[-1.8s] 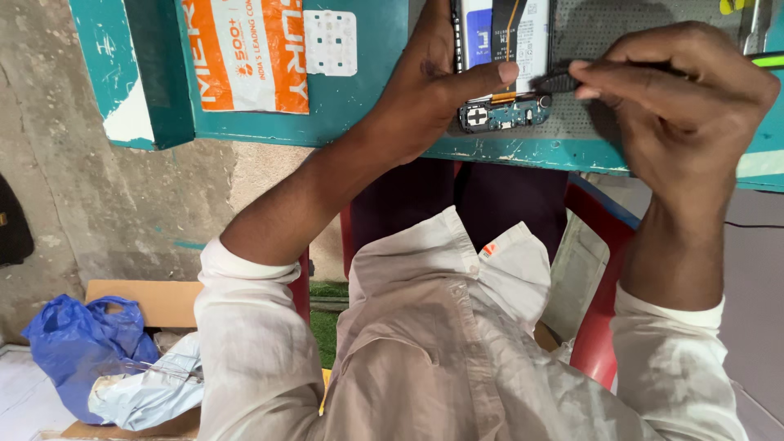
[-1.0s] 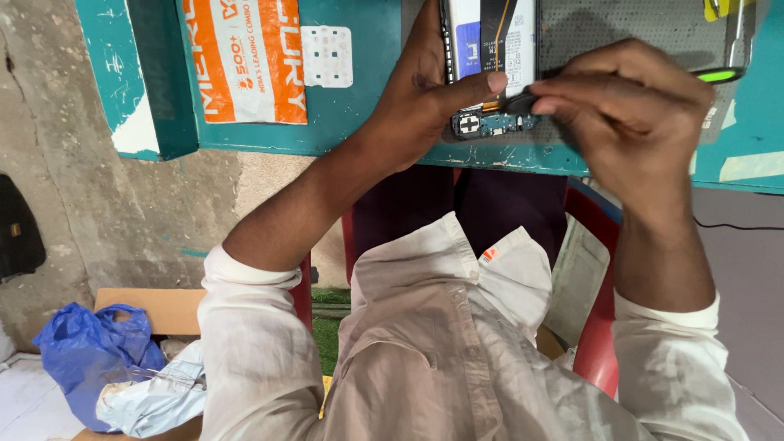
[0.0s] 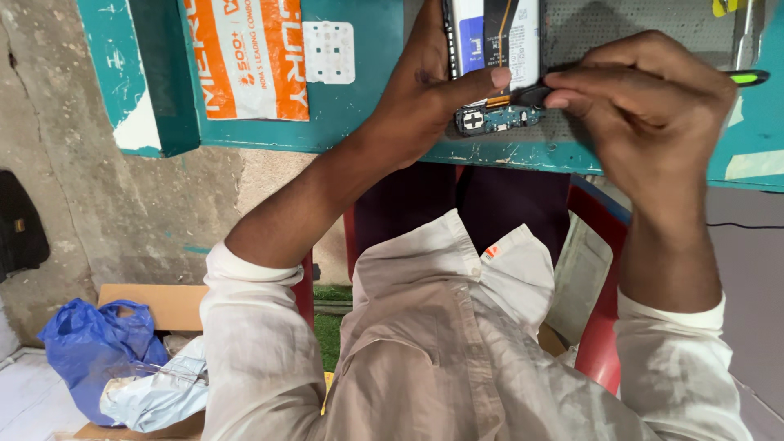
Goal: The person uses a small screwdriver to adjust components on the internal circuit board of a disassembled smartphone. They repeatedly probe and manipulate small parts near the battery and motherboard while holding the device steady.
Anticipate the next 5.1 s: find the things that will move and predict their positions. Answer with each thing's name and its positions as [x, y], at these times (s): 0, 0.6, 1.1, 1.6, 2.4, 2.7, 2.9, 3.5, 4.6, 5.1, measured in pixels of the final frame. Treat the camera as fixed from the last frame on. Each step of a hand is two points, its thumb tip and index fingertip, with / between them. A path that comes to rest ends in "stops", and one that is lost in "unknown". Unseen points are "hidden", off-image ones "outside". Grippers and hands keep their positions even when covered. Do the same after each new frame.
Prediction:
black and green brush tool: [537, 93] [547, 89] [558, 86] [565, 85] [557, 81] [527, 96] [555, 84] [542, 102] [534, 95] [541, 95]
right hand: [559, 97]/[560, 82] [565, 89]/[570, 70] [569, 83]/[578, 67] [586, 78]/[588, 63] [576, 76]/[581, 59] [565, 93]/[557, 82] [577, 83]/[582, 66] [561, 97]/[567, 78] [557, 87]/[561, 77] [567, 94]/[571, 78]

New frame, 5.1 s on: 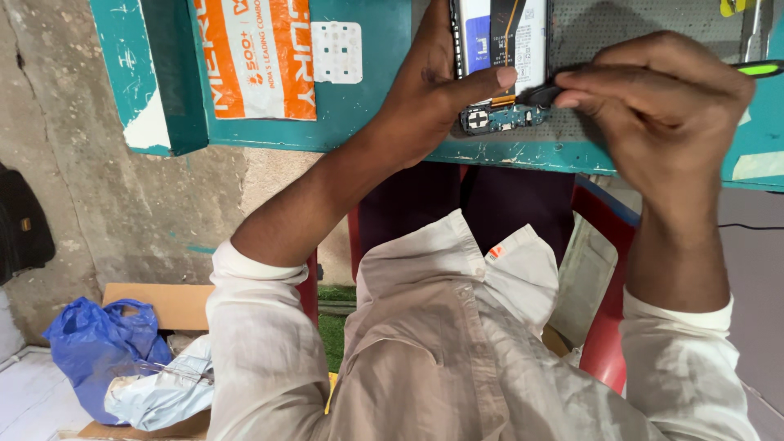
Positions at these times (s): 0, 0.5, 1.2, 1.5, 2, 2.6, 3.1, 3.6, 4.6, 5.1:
opened smartphone: [500, 49] [497, 50] [499, 51] [497, 52] [510, 45] outside outside [519, 2] [501, 11] [497, 39]
black and green brush tool: [546, 94] [558, 88] [549, 95] [626, 53] hidden hidden hidden hidden hidden hidden
left hand: [512, 79]/outside [509, 80]/outside [509, 82]/outside [505, 85]/outside [516, 89]/outside [526, 82]/outside [528, 72]/outside [526, 89]/outside [514, 85]/outside [511, 87]/outside
right hand: [572, 93]/[577, 77] [583, 91]/[583, 75] [582, 93]/[582, 83] [625, 86]/[616, 68] [641, 121]/[643, 98] [707, 50]/[723, 20] [660, 134]/[675, 108] [612, 157]/[637, 107] [561, 138]/[594, 62] [515, 139]/[544, 86]

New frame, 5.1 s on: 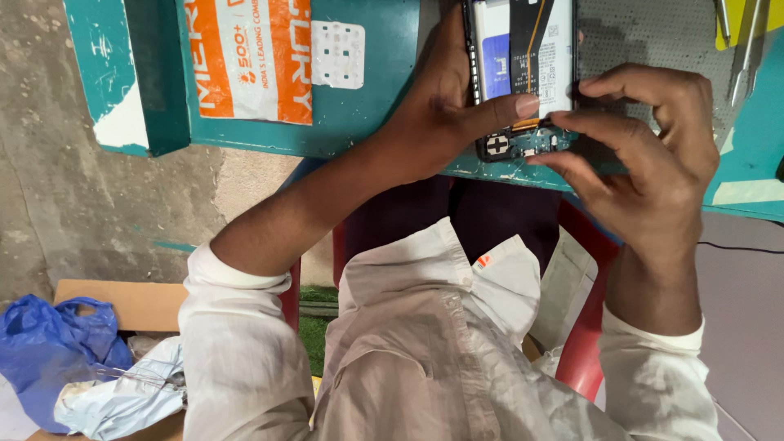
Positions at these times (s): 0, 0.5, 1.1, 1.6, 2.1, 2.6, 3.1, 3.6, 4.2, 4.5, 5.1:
opened smartphone: [521, 59] [519, 68] [513, 68] [504, 62] [528, 62] [537, 64] [541, 67] [538, 66] [549, 50] [551, 40] [576, 16]
left hand: [532, 110]/[503, 2] [526, 112]/[501, 13] [520, 108]/[500, 24] [516, 102]/outside [530, 105]/outside [531, 110]/outside [535, 111]/[505, 4] [534, 111]/[504, 1] [532, 116]/[494, 0] [535, 114]/[517, 17] [539, 112]/[530, 20]
right hand: [530, 162]/[567, 112] [531, 164]/[564, 131] [538, 145]/[553, 145] [523, 162]/[565, 104] [540, 131]/[600, 17] [534, 124]/[590, 20] [534, 117]/[595, 22] [534, 123]/[591, 23] [535, 116]/[595, 32] [539, 123]/[592, 29] [545, 124]/[596, 38]

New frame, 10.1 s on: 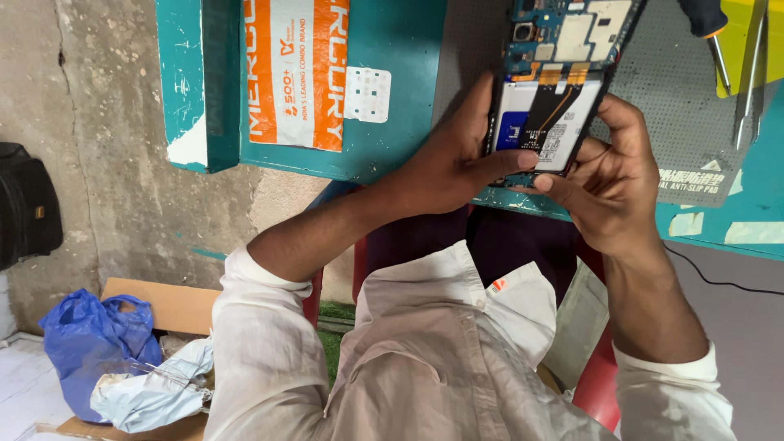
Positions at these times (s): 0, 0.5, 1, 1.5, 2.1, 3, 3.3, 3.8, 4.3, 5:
opened smartphone: [560, 81] [547, 81] [549, 85] [545, 84] [541, 85] [543, 87] [545, 88] [558, 74] [569, 80] [568, 77]
left hand: [534, 162]/[529, 83] [529, 136]/[533, 81] [523, 131]/[533, 82] [525, 132]/[533, 85] [527, 133]/[532, 80] [522, 130]/[530, 72] [523, 130]/[531, 71] [524, 131]/[536, 83] [531, 137]/[534, 67] [530, 137]/[531, 58]
right hand: [542, 171]/[582, 95] [548, 174]/[587, 83] [554, 161]/[581, 93] stops

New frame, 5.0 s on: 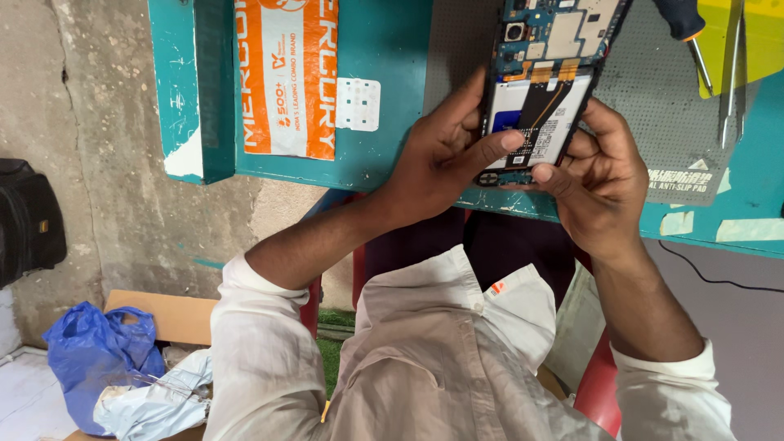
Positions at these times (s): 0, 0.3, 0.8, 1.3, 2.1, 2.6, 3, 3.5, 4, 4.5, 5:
opened smartphone: [549, 80] [541, 78] [534, 83] [520, 91] [520, 88] [532, 94] [540, 97] [534, 98] [537, 101] stops
left hand: [513, 139]/[512, 63] [514, 141]/[504, 58] [519, 157]/[508, 61] [502, 121]/[512, 108] [497, 109]/[517, 102] [508, 135]/[508, 69] [519, 161]/[495, 53] [516, 157]/[489, 52] [515, 154]/[487, 53] [514, 153]/[489, 44] [514, 152]/[492, 47]
right hand: [541, 162]/[566, 94] [543, 161]/[572, 89] [535, 164]/[567, 95] [522, 179]/[553, 107] [527, 172]/[556, 96] [546, 162]/[574, 85] [550, 152]/[583, 77] [555, 155]/[576, 80] [559, 155]/[585, 79] stops

